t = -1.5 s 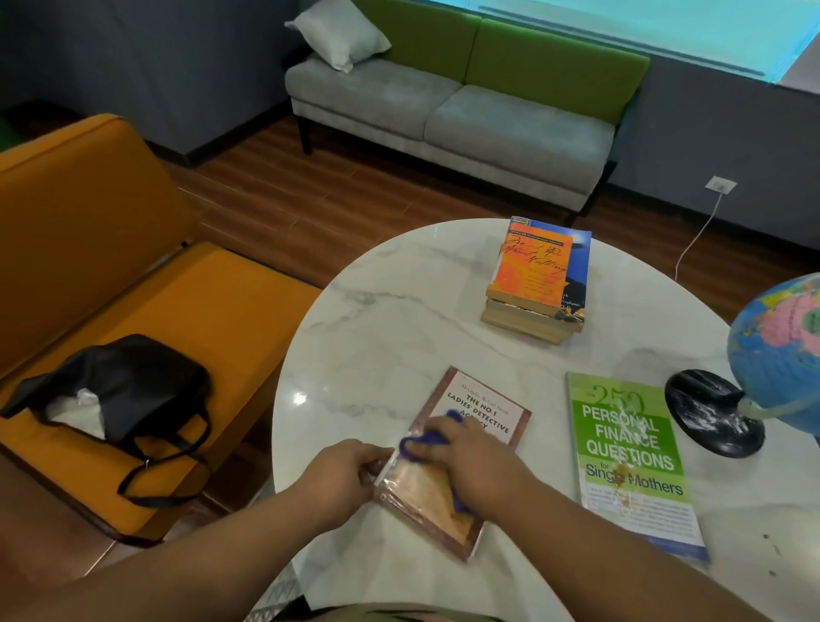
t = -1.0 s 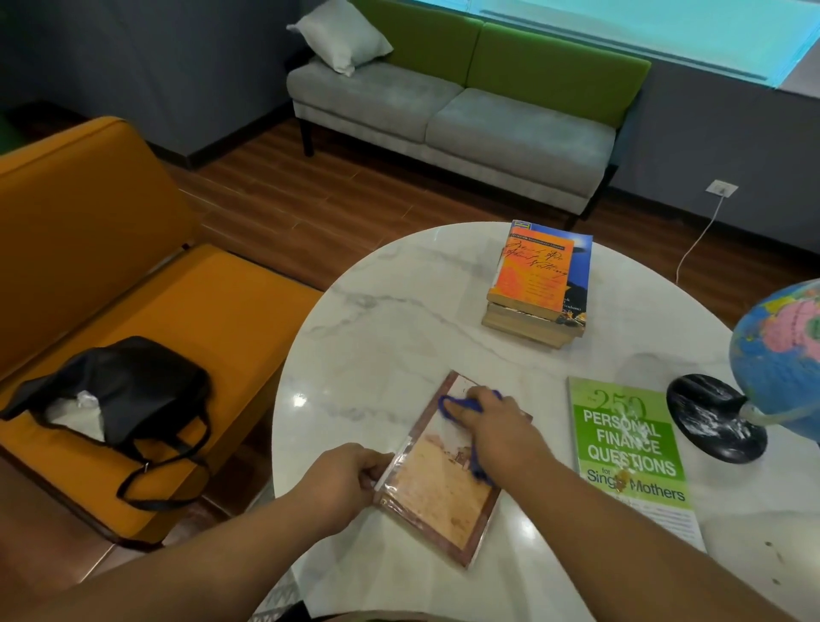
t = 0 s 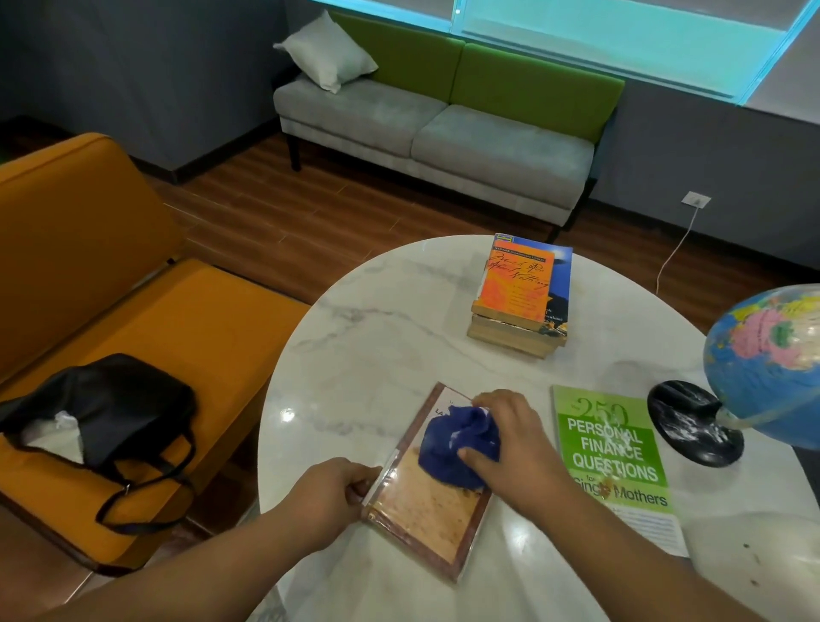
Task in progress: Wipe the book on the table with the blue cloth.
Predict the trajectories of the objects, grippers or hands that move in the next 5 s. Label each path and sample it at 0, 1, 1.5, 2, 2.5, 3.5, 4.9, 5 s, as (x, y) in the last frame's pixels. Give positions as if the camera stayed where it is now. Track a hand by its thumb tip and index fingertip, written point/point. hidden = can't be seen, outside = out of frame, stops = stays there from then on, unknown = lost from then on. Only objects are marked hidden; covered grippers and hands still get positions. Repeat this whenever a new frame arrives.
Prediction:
blue cloth: (457, 446) (452, 408) (453, 392) (459, 477) (496, 481) (445, 456) (462, 444) (427, 478)
left hand: (375, 497)/(387, 484) (379, 501)/(384, 489) (375, 498)/(390, 480) (373, 499)/(387, 481) (391, 516)/(385, 484) (389, 506)/(380, 471) (359, 485)/(372, 480) (363, 486)/(374, 481)
right hand: (463, 445)/(467, 401) (442, 435)/(423, 401) (444, 416)/(427, 378) (461, 527)/(431, 497) (498, 520)/(467, 491) (421, 506)/(393, 473) (433, 495)/(406, 445) (411, 534)/(375, 494)

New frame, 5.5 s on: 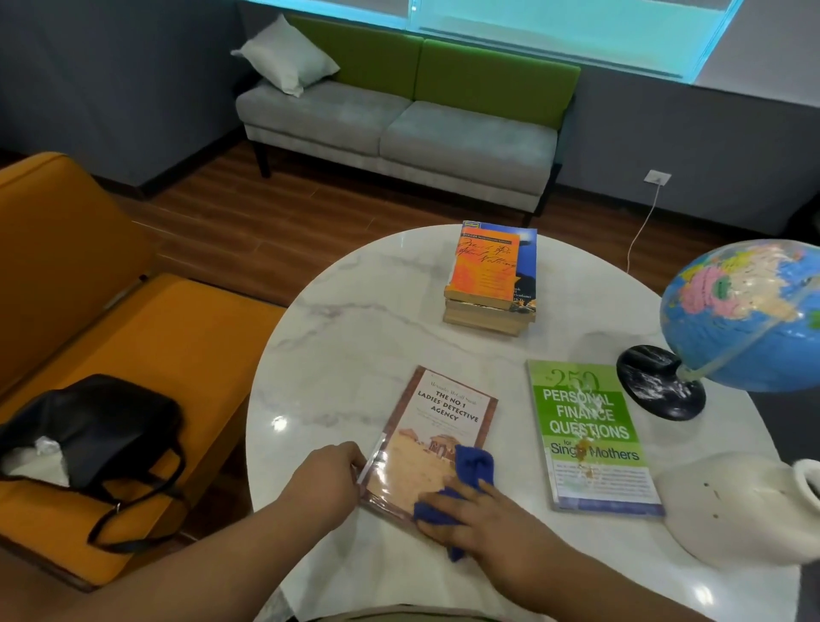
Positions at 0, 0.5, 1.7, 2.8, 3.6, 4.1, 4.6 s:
brown and cream detective novel: (428, 455) (432, 456) (439, 406) (493, 227) (495, 247) stops
green personal finance book: (589, 435) (589, 435) (589, 435) (589, 435) (589, 435) (589, 435) (559, 437)
blue cloth: (461, 487) (507, 477) (516, 515) (525, 318) (521, 330) (604, 430) (625, 511)
left hand: (359, 480)/(363, 464) (387, 498)/(365, 467) (369, 419)/(378, 406) (444, 268)/(449, 264) (449, 272)/(456, 268) (441, 339)/(434, 330) (492, 452)/(485, 430)
right hand: (461, 557)/(416, 513) (512, 550)/(483, 533) (497, 436)/(479, 469) (529, 269)/(517, 270) (526, 286)/(516, 289) (590, 377)/(601, 392) (605, 467)/(599, 471)

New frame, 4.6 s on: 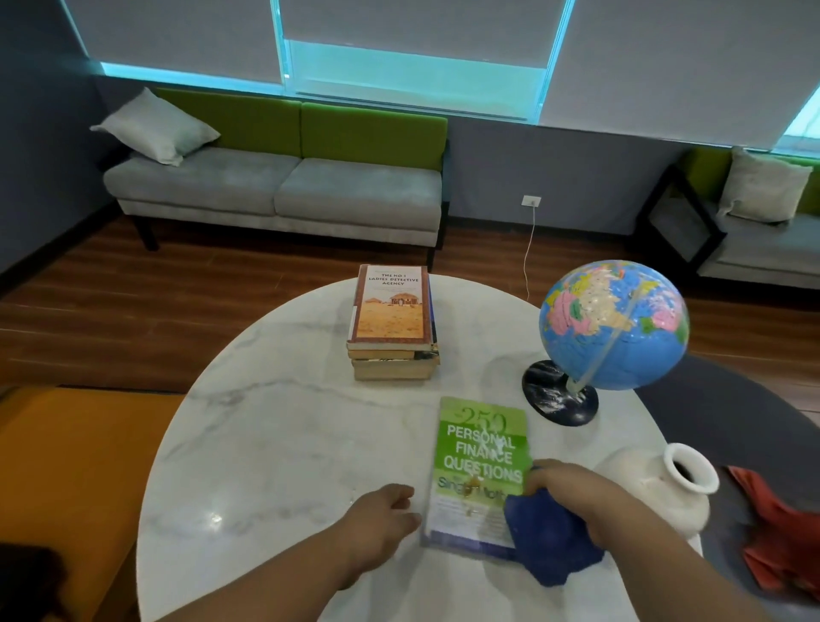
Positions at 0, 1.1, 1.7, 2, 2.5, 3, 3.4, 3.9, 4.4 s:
green personal finance book: (480, 476) (421, 508) stops
blue cloth: (548, 535) (475, 476) (474, 468) (463, 485) (473, 477) (458, 507) (456, 507) (444, 530) (439, 513)
left hand: (418, 513)/(411, 489) (395, 549)/(365, 478) (389, 555)/(365, 474) stops
right hand: (523, 496)/(521, 500) (468, 493)/(461, 461) (473, 482)/(453, 454) (465, 487)/(457, 490) (478, 481)/(455, 466) (462, 507)/(440, 495) (459, 515)/(438, 497) (446, 537)/(418, 523) (446, 514)/(418, 483)

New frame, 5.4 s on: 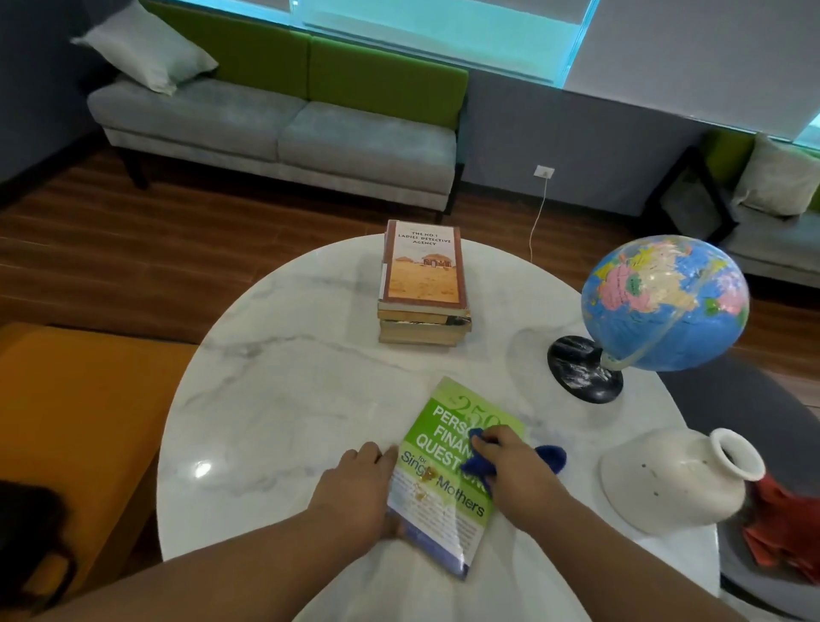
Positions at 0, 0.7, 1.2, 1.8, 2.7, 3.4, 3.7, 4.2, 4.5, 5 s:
blue cloth: (486, 459) (481, 447) (482, 429) (462, 404) (466, 453) (450, 465) (450, 469) (448, 488) (446, 499) (442, 483)
right hand: (483, 467)/(474, 446) (461, 442)/(466, 438) (476, 435)/(471, 419) (457, 419)/(447, 397) (462, 463)/(454, 450) (452, 470)/(429, 456) (453, 466)/(434, 457) (456, 475)/(420, 463) (452, 492)/(423, 477) (441, 488)/(415, 462)

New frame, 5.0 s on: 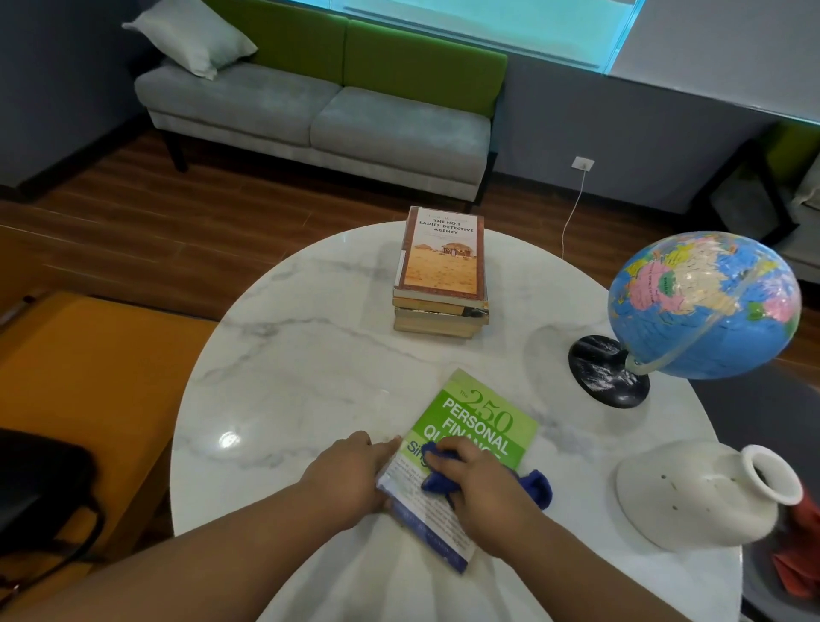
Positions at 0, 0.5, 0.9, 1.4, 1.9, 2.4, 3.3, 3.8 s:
blue cloth: (447, 476) (440, 499) (440, 479) (461, 502) (492, 524) (498, 540) (508, 458) (499, 447)
left hand: (404, 495)/(408, 428) (391, 482)/(407, 446) (395, 466)/(394, 458) (389, 460)/(393, 455) (392, 492)/(389, 471) (389, 494)/(387, 484) (392, 491)/(392, 471) (388, 489)/(393, 444)
right hand: (445, 481)/(421, 453) (451, 494)/(411, 480) (425, 491)/(390, 470) (437, 524)/(395, 517) (503, 542)/(457, 518) (501, 555)/(458, 538) (461, 450)/(437, 424) (436, 450)/(408, 421)

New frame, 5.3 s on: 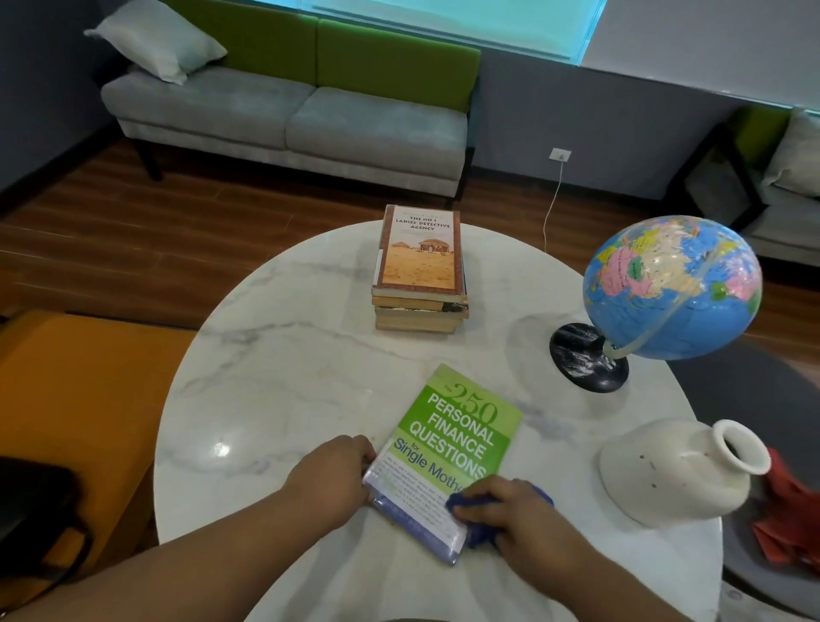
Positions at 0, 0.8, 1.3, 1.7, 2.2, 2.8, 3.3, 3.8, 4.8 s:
green personal finance book: (443, 459) (452, 458) (460, 414) (439, 448) (443, 450) (437, 446) (451, 436) (426, 341) (431, 253)
blue cloth: (483, 517) (537, 470) (547, 467) (541, 470) (498, 433) (479, 432) (549, 440) (524, 475) (480, 373)
left hand: (378, 491)/(373, 461) (405, 484)/(386, 467) (380, 425)/(391, 420) (356, 499)/(375, 499) (335, 542)/(357, 520) (355, 478)/(382, 469) (371, 501)/(380, 482) (337, 341)/(351, 332) (383, 312)/(389, 294)
right hand: (492, 521)/(451, 503) (531, 442)/(512, 424) (563, 438)/(551, 407) (546, 441)/(529, 411) (493, 432)/(490, 436) (475, 438)/(458, 415) (551, 427)/(527, 410) (515, 416)/(506, 438) (468, 310)/(458, 289)

